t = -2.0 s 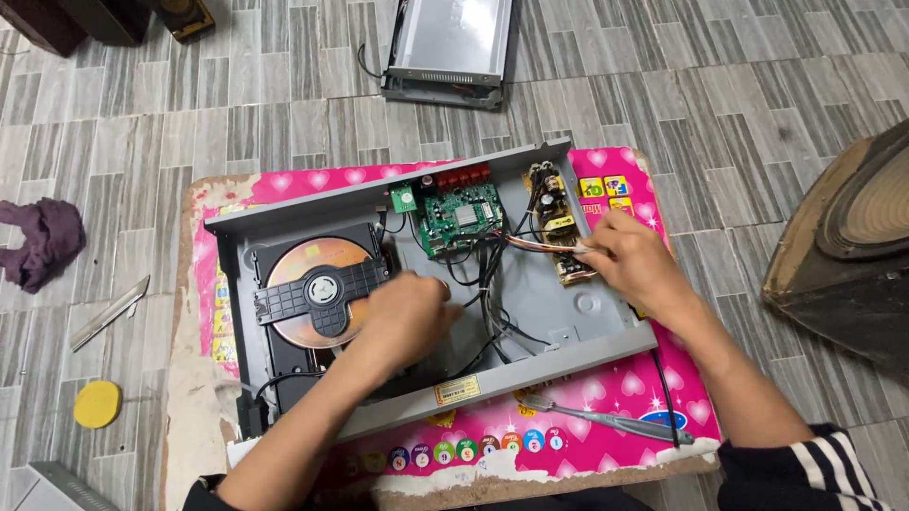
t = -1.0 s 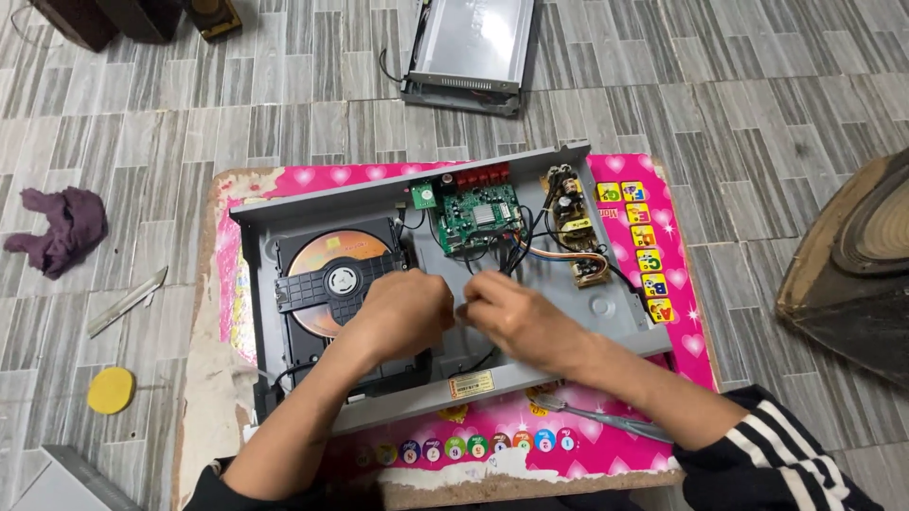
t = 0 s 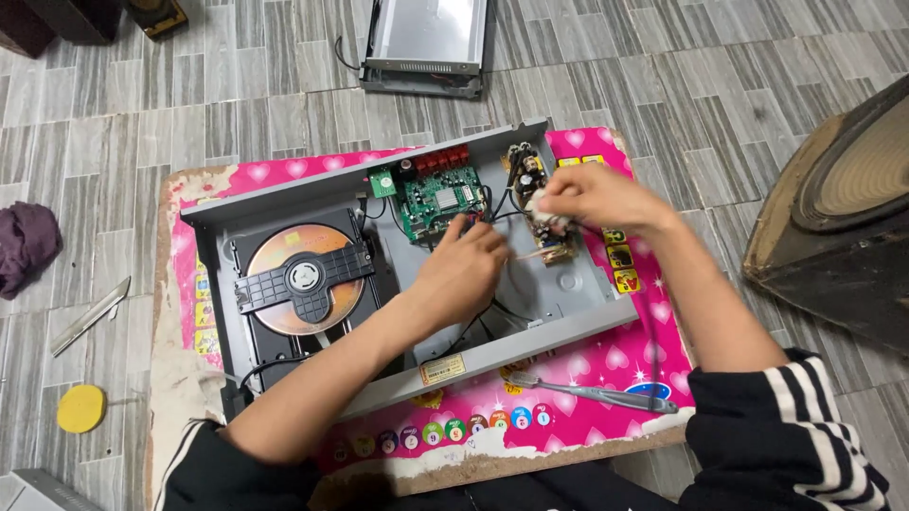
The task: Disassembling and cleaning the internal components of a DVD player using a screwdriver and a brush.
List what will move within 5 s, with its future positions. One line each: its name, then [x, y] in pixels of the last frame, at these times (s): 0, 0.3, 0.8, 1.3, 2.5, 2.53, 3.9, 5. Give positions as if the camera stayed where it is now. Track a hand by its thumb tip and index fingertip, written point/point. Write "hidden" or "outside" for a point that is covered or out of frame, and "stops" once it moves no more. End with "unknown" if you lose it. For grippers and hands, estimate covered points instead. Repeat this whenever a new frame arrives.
small whitish cleaning rag: [545, 213] [538, 206] [583, 233] [608, 192] [527, 73] [527, 73] [492, 164] [506, 196]
black power cord: [625, 284] [602, 261] [566, 223] [568, 275] [528, 173] [528, 177] [492, 151] [530, 143]
left hand: [491, 260]/[508, 249] [517, 205]/[522, 201] [526, 208]/[523, 209] [517, 189]/[523, 172] [543, 249]/[552, 218] [545, 251]/[553, 219] [493, 211]/[512, 233] [501, 227]/[516, 254]
right hand: [544, 209]/[542, 209] [537, 215]/[540, 214] [590, 234]/[591, 243] [611, 191]/[598, 191] [507, 94]/[492, 103] [509, 92]/[496, 106] [507, 165]/[494, 153] [497, 195]/[477, 212]

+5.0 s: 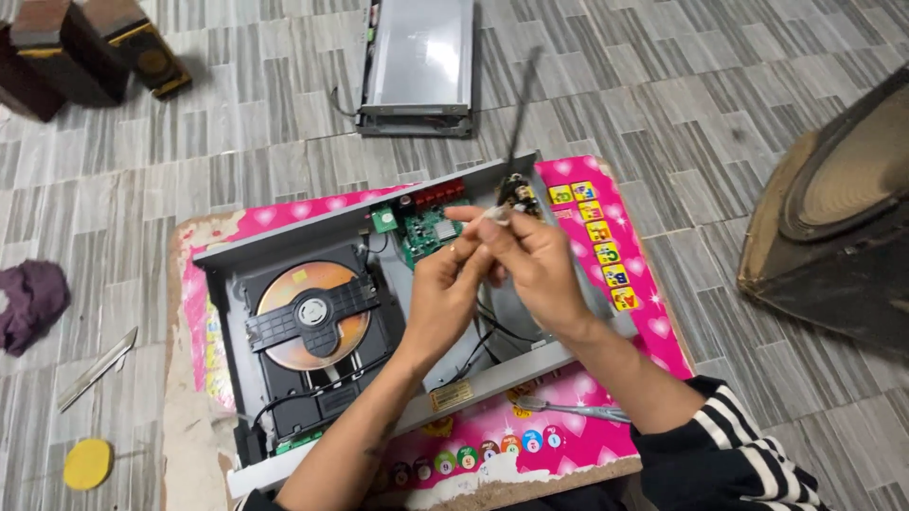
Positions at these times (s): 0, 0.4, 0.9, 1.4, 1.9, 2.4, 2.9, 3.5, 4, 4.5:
grey toothbrush: [579, 410] [579, 410] [579, 410] [579, 410] [579, 410] [584, 419] [584, 452] [592, 362] [620, 259] [407, 280]
small whitish cleaning rag: [493, 217] [638, 128] [523, 218] [856, 110] [626, 351] [590, 376] stops
black power cord: [508, 168] [570, 209] [536, 181] [470, 245] [406, 306] [461, 342] [652, 316] [593, 316] stops
left hand: [490, 246]/[506, 271] [527, 281]/[533, 266] [502, 260]/[514, 249] [516, 286]/[509, 269] [426, 296]/[437, 294] [449, 335]/[460, 335] [637, 361]/[662, 321] [277, 274]/[272, 253] [192, 250]/[202, 239] [243, 273]/[195, 244]
right hand: [484, 216]/[467, 233] [659, 105]/[623, 112] [512, 221]/[491, 229] [841, 108]/[812, 107] [632, 370]/[632, 331] [615, 433]/[610, 415] [613, 471]/[605, 447] [619, 389]/[613, 358] [623, 272]/[622, 246] [445, 278]/[432, 277]

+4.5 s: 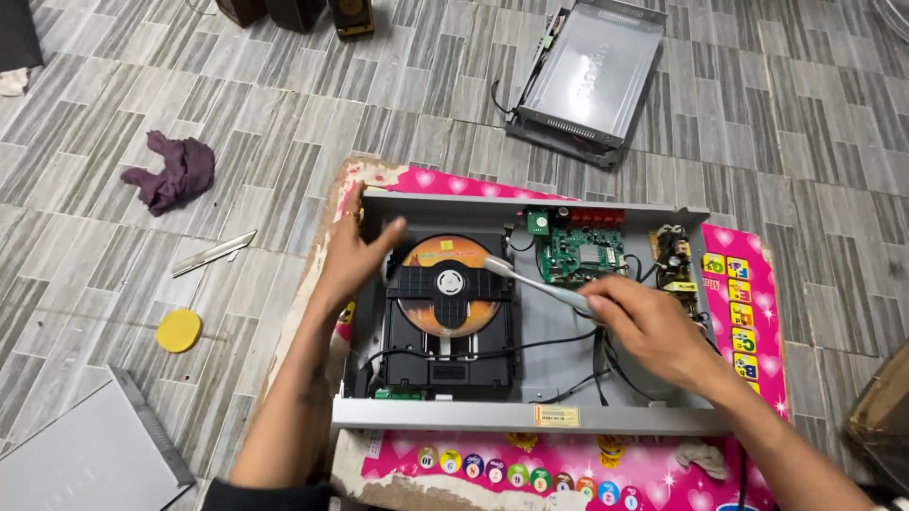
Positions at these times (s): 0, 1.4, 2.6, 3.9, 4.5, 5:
grey toothbrush: [561, 294] [651, 231] [651, 222] [684, 221] [631, 233] [626, 228]
left hand: [400, 225]/[366, 183] [585, 429]/[623, 395] [583, 427]/[623, 390] [572, 431]/[615, 395] stops
right hand: [596, 306]/[578, 300] [680, 244]/[668, 228] [669, 241]/[665, 223] [683, 243]/[682, 232] [638, 249]/[635, 238] [625, 248]/[624, 238]

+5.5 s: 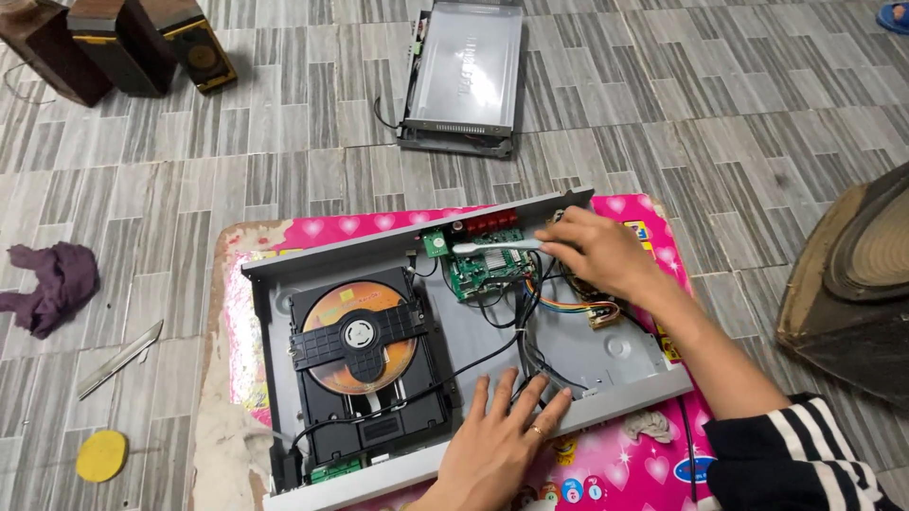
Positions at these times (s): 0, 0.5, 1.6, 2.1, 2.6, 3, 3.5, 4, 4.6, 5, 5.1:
grey toothbrush: [523, 244] [517, 248] [546, 266] [540, 233] [554, 231] [539, 241] [556, 235] [537, 246] [557, 245] [572, 229] [578, 227]
left hand: [534, 437]/[564, 387] [530, 431]/[565, 385] [535, 351]/[499, 274] [531, 368]/[522, 308] [526, 369]/[519, 308] [527, 369]/[519, 309] [526, 364]/[517, 309] [523, 364]/[514, 312] stops
right hand: [551, 246]/[544, 237] [547, 258]/[544, 250] [570, 265]/[567, 263] [571, 243]/[571, 237] [581, 240]/[581, 235] [570, 242]/[570, 238] [579, 231]/[580, 229] [562, 243]/[563, 238] [587, 238]/[583, 231] [599, 225]/[596, 220] [603, 226]/[598, 219]

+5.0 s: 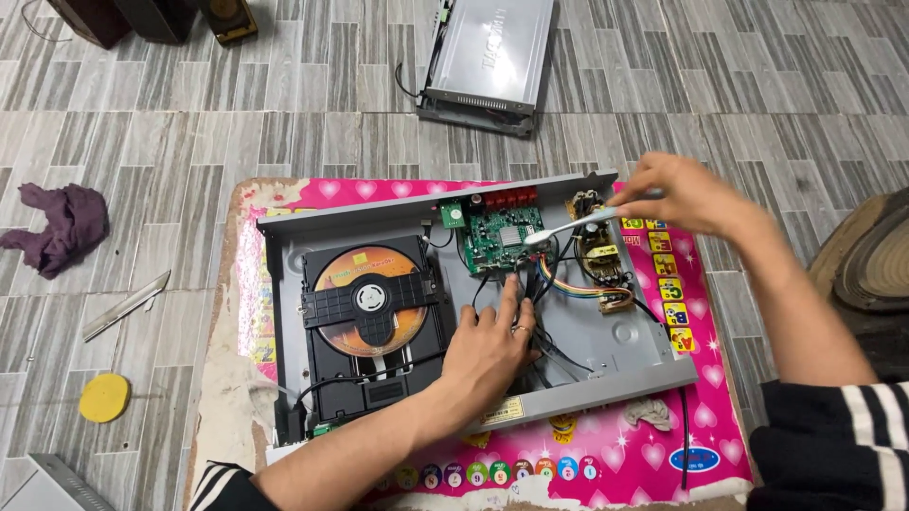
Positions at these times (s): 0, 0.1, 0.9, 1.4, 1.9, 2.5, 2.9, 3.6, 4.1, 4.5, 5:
grey toothbrush: [594, 217] [600, 216] [621, 196] [578, 206] [552, 211] [578, 202] [579, 201] [579, 207] [548, 212] [589, 206] [584, 226]
right hand: [622, 215]/[619, 209] [627, 216]/[622, 208] [644, 201]/[642, 194] [607, 210]/[607, 202] [585, 213]/[583, 205] [606, 204]/[609, 199] [607, 206]/[608, 196] [609, 212]/[609, 200] [580, 216]/[579, 208] [611, 214]/[612, 203] [615, 236]/[616, 226]

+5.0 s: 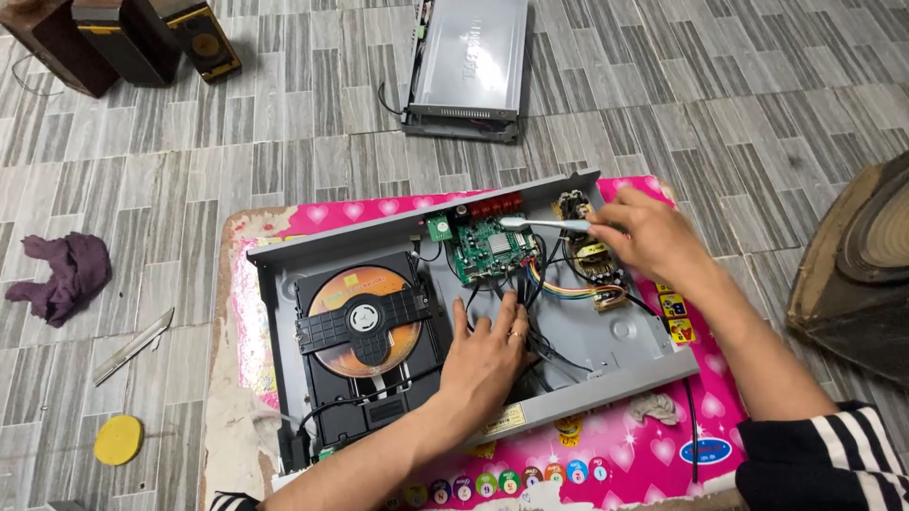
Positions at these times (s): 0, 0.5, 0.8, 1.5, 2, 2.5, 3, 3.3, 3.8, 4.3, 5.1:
grey toothbrush: [568, 224] [610, 239] [655, 254] [658, 291] [667, 258] [632, 251] [652, 255] [700, 257] [683, 325] [697, 290] [668, 262]
left hand: [519, 351]/[515, 307] [515, 352]/[513, 308] [514, 350]/[510, 307] [510, 346]/[510, 307] [508, 348]/[508, 304] [506, 348]/[508, 303] [511, 353]/[510, 303] [539, 402]/[537, 342] [538, 412]/[560, 377] [542, 406]/[552, 374] [545, 409]/[555, 376]
right hand: [599, 231]/[600, 221] [643, 248]/[642, 236] [686, 272]/[683, 257] [688, 314]/[688, 307] [703, 269]/[693, 255] [667, 254]/[657, 239] [677, 261]/[669, 248] [733, 267]/[727, 251] [707, 350]/[705, 331] [726, 307]/[731, 289] [697, 269]/[695, 256]

